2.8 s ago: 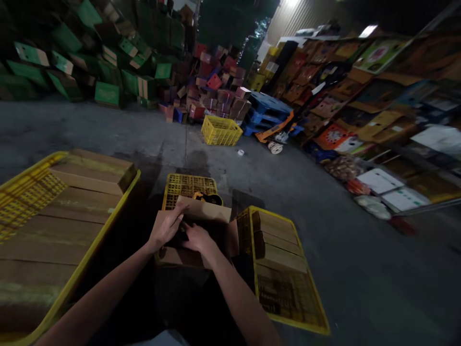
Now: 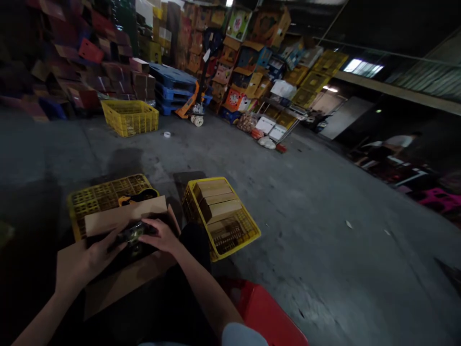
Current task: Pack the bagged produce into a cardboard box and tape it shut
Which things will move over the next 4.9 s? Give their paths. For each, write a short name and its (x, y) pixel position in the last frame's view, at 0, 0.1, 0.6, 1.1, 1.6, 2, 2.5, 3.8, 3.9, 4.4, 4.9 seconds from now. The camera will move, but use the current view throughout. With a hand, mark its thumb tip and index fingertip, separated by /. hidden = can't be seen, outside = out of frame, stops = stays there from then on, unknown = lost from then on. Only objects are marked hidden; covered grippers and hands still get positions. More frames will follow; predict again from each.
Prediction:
clear plastic bag of green produce: (133, 233) (134, 230) (138, 227) (136, 225) (126, 216) (113, 212) (111, 214) (127, 214) (126, 214) (131, 214) (122, 214)
left hand: (123, 244)/(126, 228) (124, 239)/(127, 224) (118, 227)/(121, 219) (117, 227)/(120, 224) (118, 223)/(112, 205) (101, 220)/(103, 207) (99, 218)/(104, 208) (107, 222)/(108, 221) (105, 221)/(106, 221) (118, 223)/(118, 213) (112, 219)/(113, 210)
right hand: (140, 238)/(141, 220) (144, 228)/(146, 217) (149, 218)/(149, 218) (150, 216)/(150, 215) (141, 209)/(139, 204) (148, 218)/(147, 209) (126, 218)/(109, 200) (139, 211)/(136, 209) (139, 210)/(137, 211) (144, 206)/(143, 209) (136, 215)/(132, 204)

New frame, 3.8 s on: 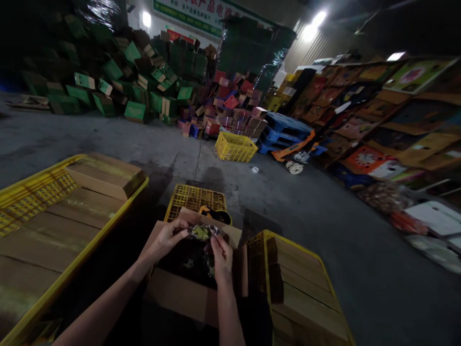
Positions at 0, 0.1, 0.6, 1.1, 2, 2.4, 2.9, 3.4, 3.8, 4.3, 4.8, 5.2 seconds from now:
left hand: (189, 230)/(188, 229) (188, 228)/(187, 228) (194, 238)/(197, 227) (192, 230)/(195, 221) (191, 234)/(191, 226) (191, 231)/(194, 218) (191, 231)/(193, 223) (190, 230)/(192, 223) (192, 245)/(196, 223) (192, 241)/(196, 227) (193, 235)/(196, 226) (192, 230)/(195, 222)
right hand: (212, 237)/(209, 232) (213, 237)/(209, 235) (219, 236)/(215, 238) (209, 241)/(211, 227) (211, 238)/(209, 234) (212, 238)/(208, 235) (213, 239)/(208, 237) (208, 240)/(208, 229) (214, 237)/(210, 232) (211, 238)/(207, 238) (204, 240)/(201, 236) (202, 241)/(199, 235)

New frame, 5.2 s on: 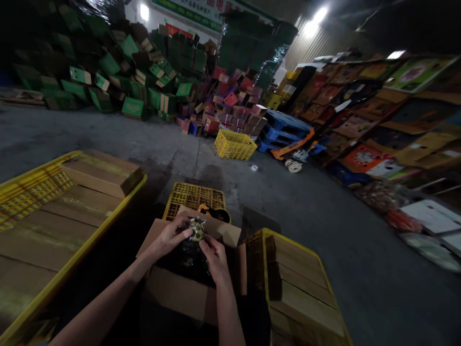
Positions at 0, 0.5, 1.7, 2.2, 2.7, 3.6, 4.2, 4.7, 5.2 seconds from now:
left hand: (191, 229)/(194, 221) (192, 232)/(196, 223) (189, 229)/(193, 222) (187, 226)/(187, 208) (185, 225)/(186, 212) (189, 229)/(185, 222) (189, 230)/(186, 222) (189, 232)/(189, 221) (190, 236)/(192, 216)
right hand: (201, 240)/(198, 233) (202, 239)/(197, 234) (201, 240)/(198, 232) (204, 240)/(205, 229) (207, 238)/(209, 226) (212, 236)/(213, 227) (204, 239)/(206, 227) (204, 239)/(207, 227) (208, 239)/(208, 233)

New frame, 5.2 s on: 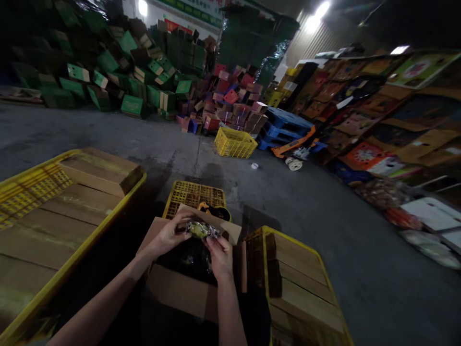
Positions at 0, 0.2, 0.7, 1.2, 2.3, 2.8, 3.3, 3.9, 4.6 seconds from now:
left hand: (190, 234)/(192, 215) (186, 227)/(189, 211) (189, 228)/(190, 219) (192, 238)/(194, 212) (191, 237)/(194, 215) (190, 231)/(193, 227) (192, 233)/(195, 215) (193, 235)/(193, 221) (190, 239)/(190, 221)
right hand: (208, 238)/(208, 232) (209, 237)/(211, 230) (213, 234)/(214, 224) (205, 237)/(206, 229) (217, 232)/(217, 228) (210, 236)/(208, 231) (209, 235)/(211, 228) (202, 240)/(207, 225) (211, 235)/(210, 224)

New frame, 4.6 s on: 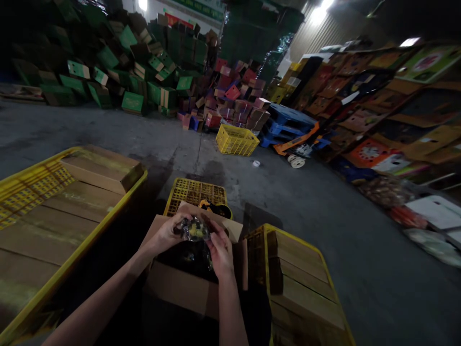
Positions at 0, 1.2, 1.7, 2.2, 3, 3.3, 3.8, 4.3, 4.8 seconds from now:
left hand: (191, 236)/(191, 219) (193, 234)/(192, 206) (193, 232)/(196, 220) (193, 229)/(195, 221) (196, 242)/(200, 221) (192, 230)/(196, 214) (193, 231)/(199, 216) (193, 229)/(195, 222) (194, 227)/(198, 222)
right hand: (213, 233)/(212, 222) (203, 236)/(207, 222) (208, 235)/(215, 218) (203, 236)/(204, 227) (201, 236)/(205, 225) (210, 235)/(217, 217) (214, 232)/(213, 230) stops

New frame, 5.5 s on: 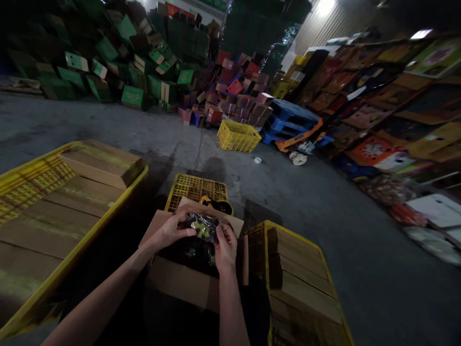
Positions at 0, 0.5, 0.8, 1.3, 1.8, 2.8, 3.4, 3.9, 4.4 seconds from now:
left hand: (197, 231)/(201, 213) (194, 231)/(194, 211) (194, 228)/(194, 208) (194, 223)/(191, 202) (193, 221)/(199, 214) (197, 227)/(201, 224) (195, 221)/(198, 223) stops
right hand: (218, 226)/(218, 227) (210, 229)/(210, 222) (211, 229)/(211, 220) (209, 231)/(217, 213) (208, 231)/(211, 227) (212, 228)/(215, 216) (202, 236)/(209, 216) (202, 235)/(209, 216) (205, 231)/(209, 220)

